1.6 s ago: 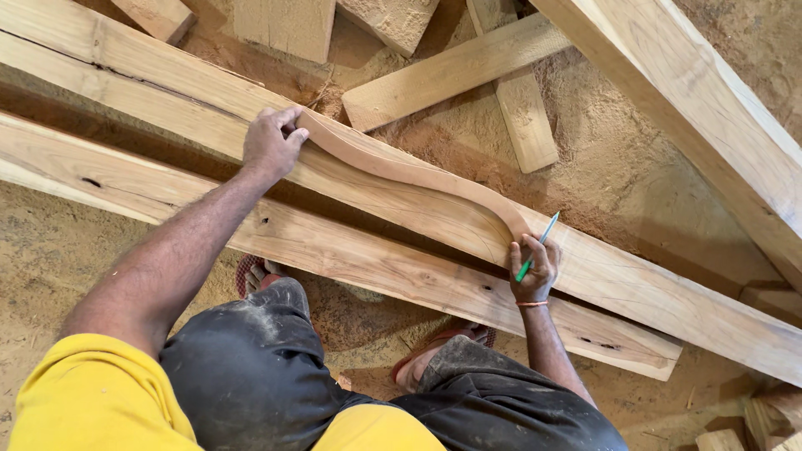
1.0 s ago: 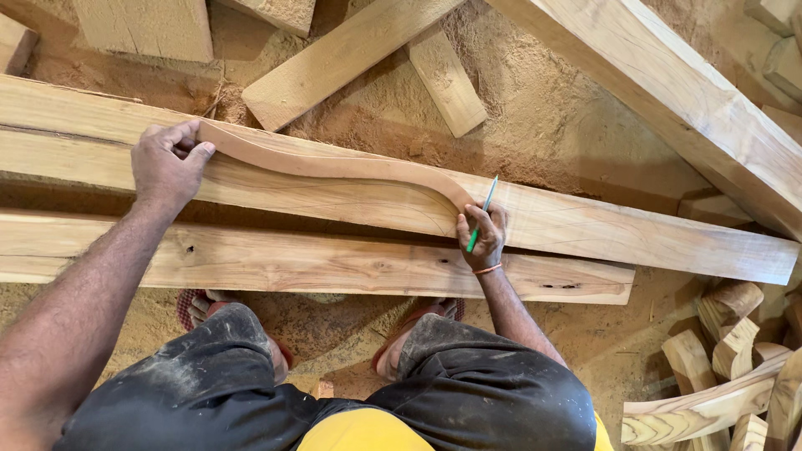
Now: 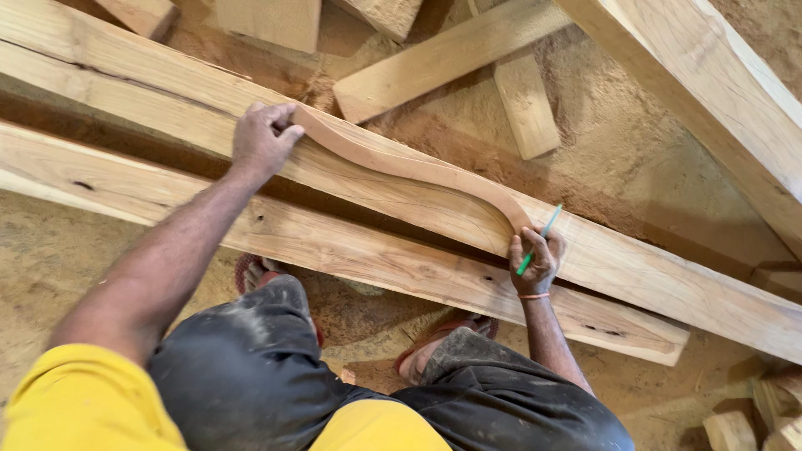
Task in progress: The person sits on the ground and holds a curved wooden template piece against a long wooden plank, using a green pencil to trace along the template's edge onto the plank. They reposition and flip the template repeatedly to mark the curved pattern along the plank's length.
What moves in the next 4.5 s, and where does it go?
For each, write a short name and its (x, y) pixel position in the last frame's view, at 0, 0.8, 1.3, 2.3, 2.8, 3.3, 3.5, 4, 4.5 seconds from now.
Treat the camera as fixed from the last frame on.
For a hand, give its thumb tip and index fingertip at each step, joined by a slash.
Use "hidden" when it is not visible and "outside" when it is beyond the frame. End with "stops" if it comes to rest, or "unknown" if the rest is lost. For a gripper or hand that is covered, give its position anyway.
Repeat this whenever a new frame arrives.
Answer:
curved wooden template: (420, 170) (402, 175) (397, 177) (404, 174) (395, 174) (408, 176) (405, 178) (416, 177) (422, 170)
left hand: (303, 130)/(296, 107) (284, 134)/(279, 111) (278, 137)/(275, 115) (281, 133)/(275, 108) (275, 133)/(270, 108) (280, 135)/(275, 110) (276, 138)/(271, 112) (287, 136)/(280, 110) (296, 129)/(294, 116)
right hand: (515, 235)/(523, 226) (522, 242)/(526, 232) (519, 248)/(533, 239) (516, 245)/(526, 237) (513, 246)/(526, 238) (515, 241)/(535, 232) (513, 244)/(535, 234) (516, 245)/(540, 234) (521, 237)/(544, 224)

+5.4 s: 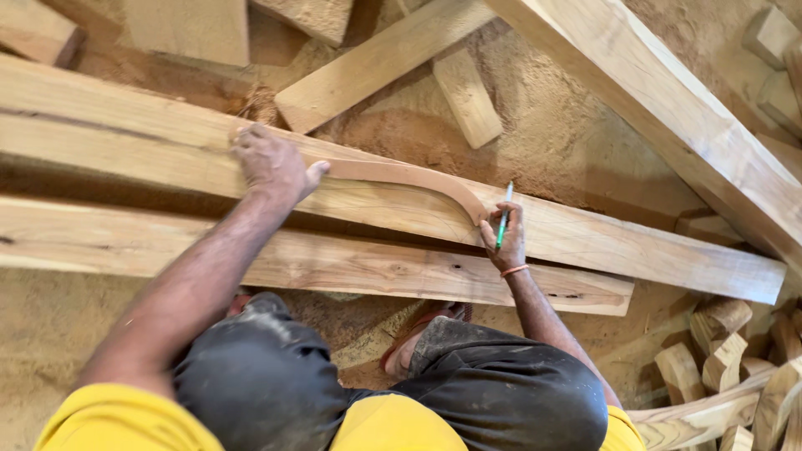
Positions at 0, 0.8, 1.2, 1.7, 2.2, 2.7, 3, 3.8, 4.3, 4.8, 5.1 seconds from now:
curved wooden template: (373, 172) (360, 155) (357, 155) (361, 158) (358, 162) (366, 161) (375, 163) (375, 154) (369, 152) (377, 155) (377, 162)
green pencil: (505, 214) (265, 57) (212, 68) (272, 79) (275, 98) (290, 110) (316, 120) (344, 215) (252, 156) (327, 208) (363, 200)
left hand: (327, 165)/(262, 146) (346, 147)/(293, 113) (351, 147)/(306, 121) (346, 151)/(292, 123) (345, 158)/(286, 109) (340, 158)/(282, 120) (337, 154)/(282, 134) (342, 151)/(285, 118) (315, 147)/(281, 118) (328, 142)/(288, 119) (339, 158)/(289, 125)
right hand: (479, 216)/(498, 199) (223, 64)/(233, 62) (180, 93)/(203, 91) (232, 65)/(229, 71) (241, 94)/(234, 91) (270, 114)/(260, 112) (296, 127)/(291, 125) (320, 212)/(312, 201) (237, 162)/(231, 125) (303, 200)/(302, 183) (358, 206)/(350, 186)

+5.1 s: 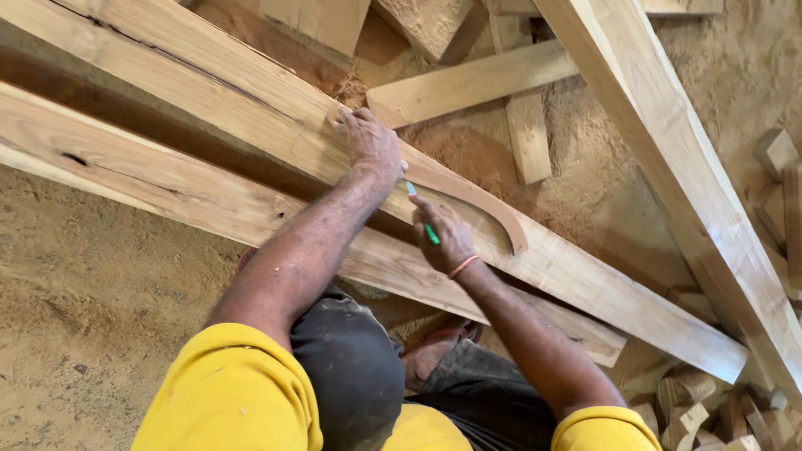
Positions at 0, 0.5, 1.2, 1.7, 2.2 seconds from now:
curved wooden template: (436, 180) (425, 181) (418, 185) (409, 187) (403, 188)
green pencil: (422, 213) (509, 241) (503, 233) (493, 237) (485, 241)
left hand: (402, 167)/(364, 125) (397, 170)/(356, 136) (389, 174)/(340, 144) (370, 175)/(315, 163) (394, 207)/(386, 167)
right hand: (416, 218)/(414, 197) (498, 241)/(494, 229) (501, 252)/(491, 228) (492, 256)/(484, 241) (484, 262)/(476, 246)

